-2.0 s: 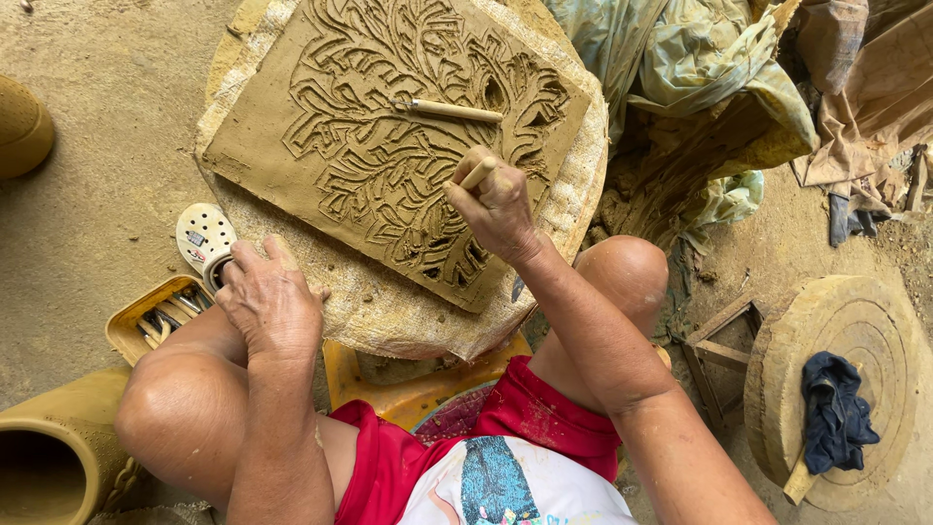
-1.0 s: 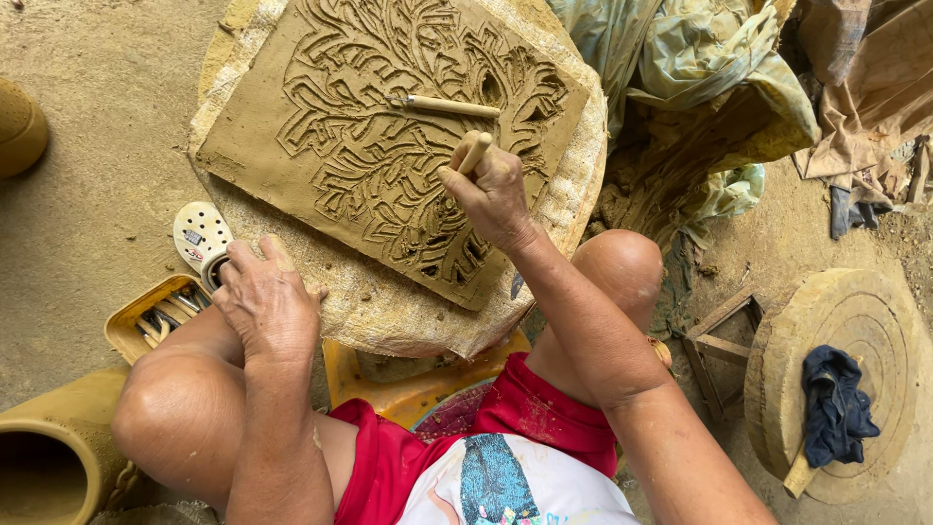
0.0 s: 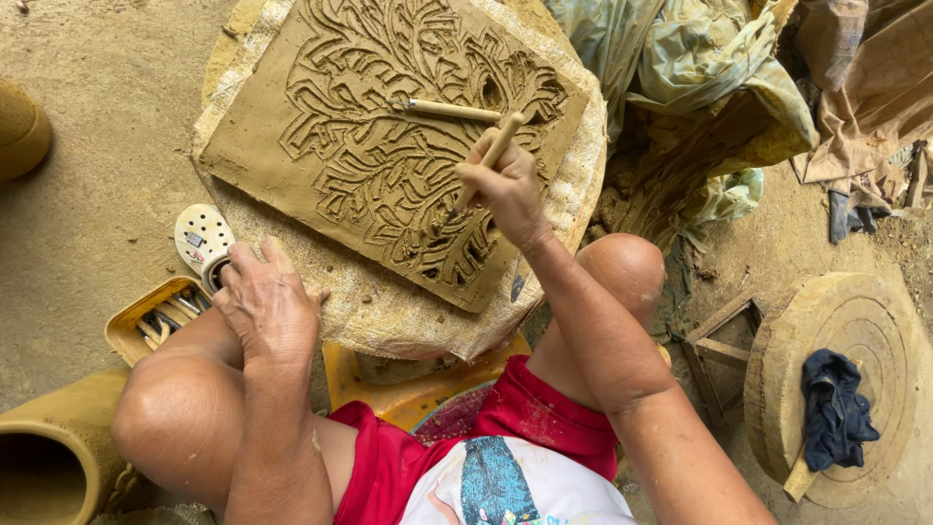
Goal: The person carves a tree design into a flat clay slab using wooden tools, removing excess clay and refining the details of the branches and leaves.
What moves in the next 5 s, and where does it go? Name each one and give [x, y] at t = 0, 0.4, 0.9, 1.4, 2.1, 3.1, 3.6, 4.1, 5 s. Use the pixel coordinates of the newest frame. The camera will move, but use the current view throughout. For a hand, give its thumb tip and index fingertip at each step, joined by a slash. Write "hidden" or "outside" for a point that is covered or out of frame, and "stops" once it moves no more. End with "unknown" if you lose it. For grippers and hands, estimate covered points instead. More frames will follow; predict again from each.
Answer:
wooden-handled carving knife: [488, 160] [496, 166] [517, 170] [487, 194] [511, 178] [584, 234] [569, 229] [486, 114] [508, 227]
clay slab with carved tree design: [398, 131] [398, 131] [398, 131] [398, 131] [398, 131] [429, 146] [435, 125] [444, 133] [450, 143]
round turntable covered with woven sack: [399, 160] [399, 160] [399, 160] [399, 160] [399, 160] [415, 169] [416, 148] [427, 155] [428, 165]
left hand: [326, 290]/[265, 252] [298, 256]/[260, 254] [410, 231]/[428, 216] [196, 250]/[164, 217] [305, 280]/[233, 242] [265, 199]/[199, 189] [226, 174]/[196, 162] [228, 149]/[227, 150] [292, 158]/[280, 148]
right hand: [466, 162]/[477, 171] [473, 163]/[484, 169] [494, 168]/[499, 172] [455, 195]/[472, 202] [480, 170]/[483, 181] [556, 231]/[560, 223] [546, 231]/[549, 214] [473, 132]/[469, 115] [497, 234]/[498, 218]

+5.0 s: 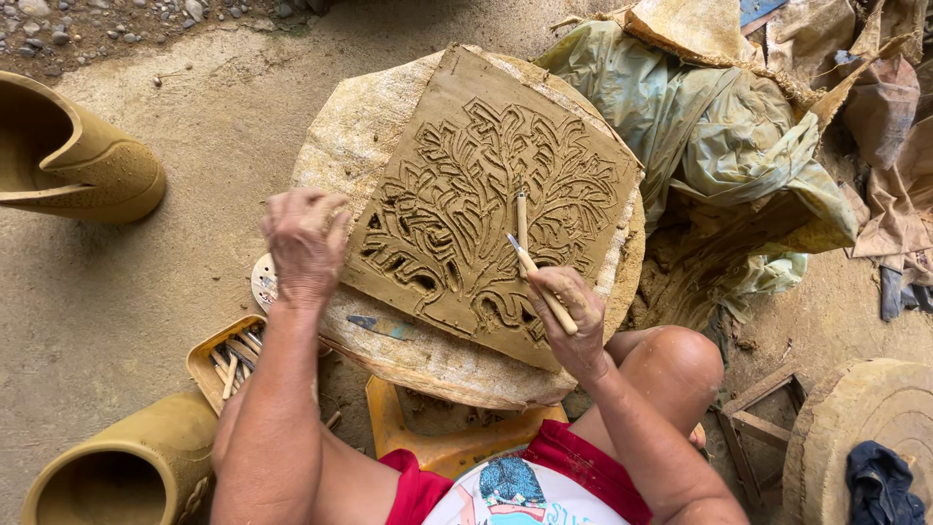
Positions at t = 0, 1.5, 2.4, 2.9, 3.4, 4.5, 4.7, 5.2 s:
wooden-handled carving knife: [541, 284] [523, 245] [483, 275] [563, 257] [572, 268] [543, 263] [539, 269] [552, 298]
clay slab with carved tree design: [490, 209] [480, 178] [487, 186] [493, 202] [488, 199] [472, 176] [470, 176] [453, 168]
round turntable covered with woven sack: [469, 227] [453, 202] [465, 214] [470, 225] [467, 216] [467, 199] [468, 199] [455, 194]
left hand: [349, 216]/[340, 208] [325, 241]/[270, 183] [322, 243]/[276, 193] [323, 278]/[298, 265] [314, 267]/[278, 248] [284, 222]/[275, 185] [303, 222]/[273, 170] [313, 272]/[272, 262]
right hand: [530, 290]/[532, 276] [508, 254]/[502, 246] [480, 285]/[465, 271] [547, 265]/[554, 238] [545, 255]/[558, 243] [514, 256]/[521, 237] [507, 269]/[513, 248] [515, 295]/[517, 282]

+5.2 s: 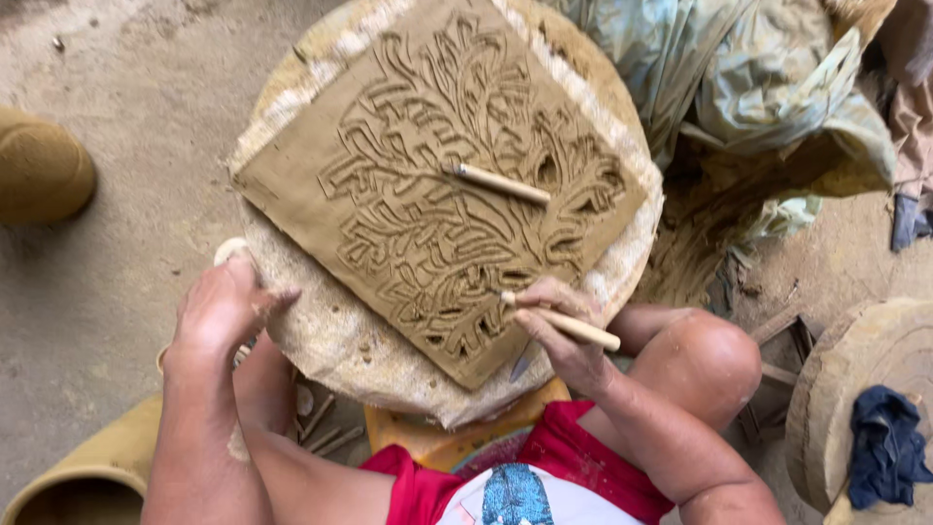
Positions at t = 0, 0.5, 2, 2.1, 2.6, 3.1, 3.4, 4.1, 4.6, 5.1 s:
wooden-handled carving knife: [561, 321] [562, 306] [514, 256] [515, 255] [513, 255] [508, 263] [513, 259] [510, 264] [523, 290] [429, 343]
clay slab with carved tree design: [440, 178] [440, 201] [419, 187] [419, 187] [419, 187] [419, 187] [419, 187] [419, 187] [419, 187] [412, 170]
round turntable covered with woven sack: [445, 207] [443, 233] [419, 215] [419, 215] [419, 215] [419, 215] [419, 215] [419, 215] [419, 215] [413, 198]
left hand: [293, 292]/[245, 284] [299, 290]/[240, 279] [311, 316]/[245, 313] [312, 316]/[244, 312] [317, 318]/[250, 316] [318, 317]/[248, 315] [319, 319]/[248, 313] [319, 318]/[251, 314] [320, 317]/[253, 314] [324, 320]/[261, 320]
right hand: [519, 317]/[522, 304] [544, 294]/[525, 284] [512, 242]/[525, 244] [512, 242]/[525, 244] [509, 243]/[524, 244] [507, 248]/[521, 251] [510, 247]/[525, 249] [502, 253]/[516, 255] [504, 275]/[516, 277] [416, 348]/[416, 339]

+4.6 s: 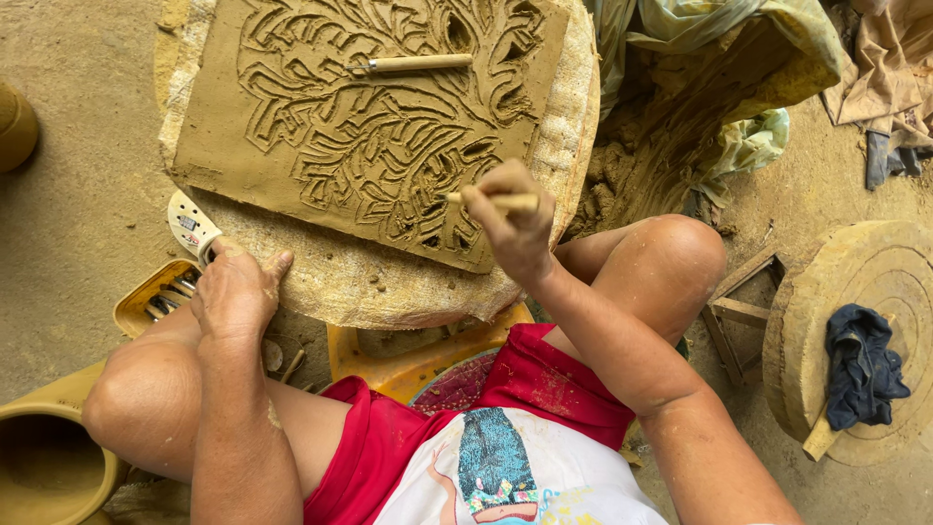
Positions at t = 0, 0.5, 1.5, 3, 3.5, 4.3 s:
wooden-handled carving knife: [488, 200] [397, 262] [384, 225] [415, 308] [498, 193] [477, 239]
clay slab with carved tree design: [375, 96] [368, 82] [367, 84] [352, 92] [362, 93] [363, 93]
left hand: [291, 256]/[222, 255] [295, 257]/[231, 261] [295, 259]/[232, 265] [364, 283]/[369, 268] [343, 281]/[331, 292] [389, 318]/[358, 301]
right hand: [468, 185]/[480, 186] [384, 268]/[382, 257] [366, 250]/[369, 228] [404, 325]/[401, 315] [503, 194]/[496, 186] [488, 263]/[484, 238]

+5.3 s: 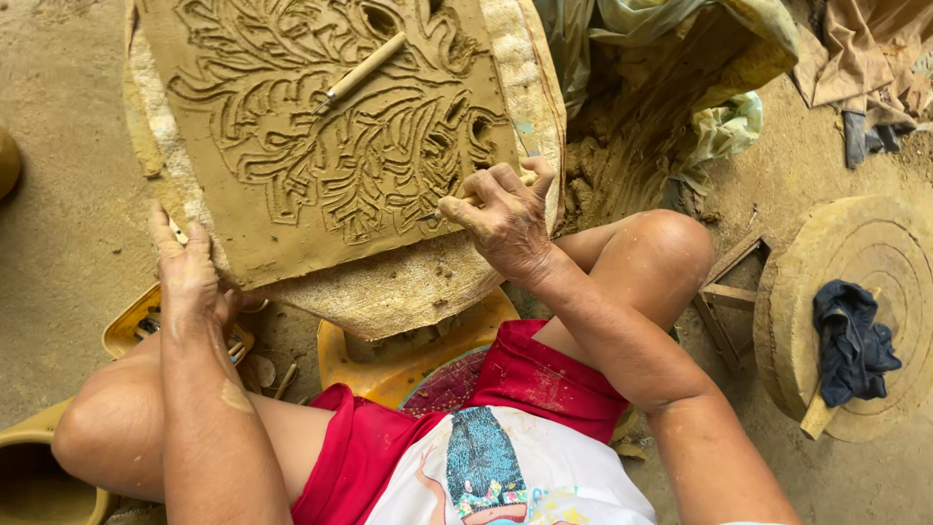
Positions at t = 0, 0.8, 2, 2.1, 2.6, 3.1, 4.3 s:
wooden-handled carving knife: [488, 197] [481, 204] [477, 211] [477, 211] [501, 270] [450, 283] [447, 251]
clay slab with carved tree design: [324, 114] [328, 116] [328, 116] [328, 116] [343, 114] [347, 117] [356, 99]
round turntable covered with woven sack: [344, 134] [345, 137] [345, 137] [345, 137] [356, 131] [361, 125] [370, 109]
left hand: [196, 224]/[151, 201] [198, 231]/[155, 207] [197, 232]/[154, 211] [199, 232]/[155, 212] [228, 243]/[191, 223] [247, 261]/[208, 244] [270, 263]/[226, 252]
right hand: [458, 202]/[445, 211] [459, 210]/[443, 208] [464, 223]/[446, 221] [458, 220]/[446, 219] [490, 265]/[487, 262] [442, 289]/[440, 266] [424, 256]/[439, 232]

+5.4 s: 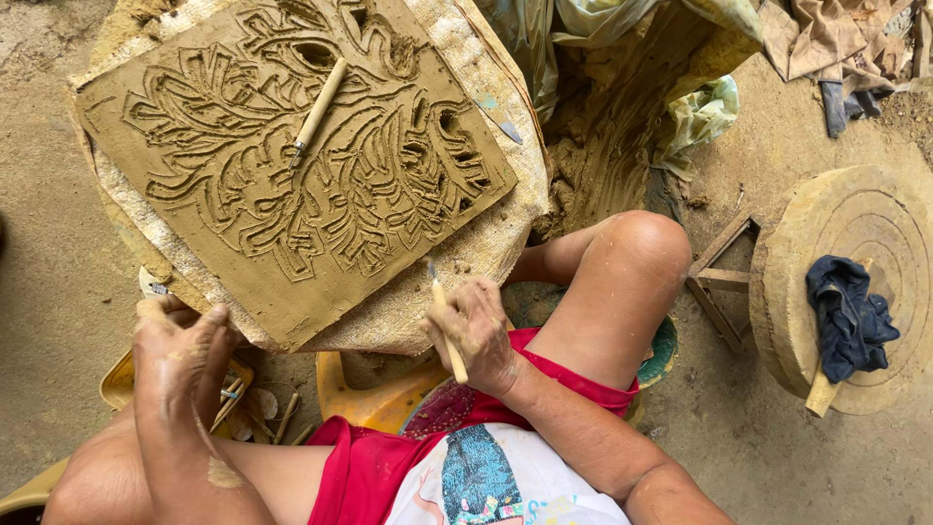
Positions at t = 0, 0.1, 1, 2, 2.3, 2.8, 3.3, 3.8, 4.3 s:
wooden-handled carving knife: [446, 324] [442, 340] [510, 287] [462, 208] [462, 230] [456, 237] [453, 236] [433, 276] [429, 276]
clay slab with carved tree design: [296, 149] [296, 149] [296, 149] [302, 163] stops
round turntable covered with woven sack: [312, 155] [312, 155] [312, 155] [317, 174] stops
left hand: [211, 311]/[173, 304] [169, 306]/[151, 303] [274, 298]/[269, 305] [202, 299]/[159, 273] [192, 300]/[152, 273] [186, 305]/[150, 276] [185, 306]/[151, 279] [192, 304]/[151, 276] [195, 298]/[155, 272]
right hand: [418, 321]/[427, 313] [410, 350]/[427, 343] [508, 285]/[484, 283] [463, 215]/[446, 211] [449, 231]/[449, 226] [440, 239]/[441, 232] [437, 239]/[438, 236] [404, 272]/[413, 267] [403, 270]/[405, 264]

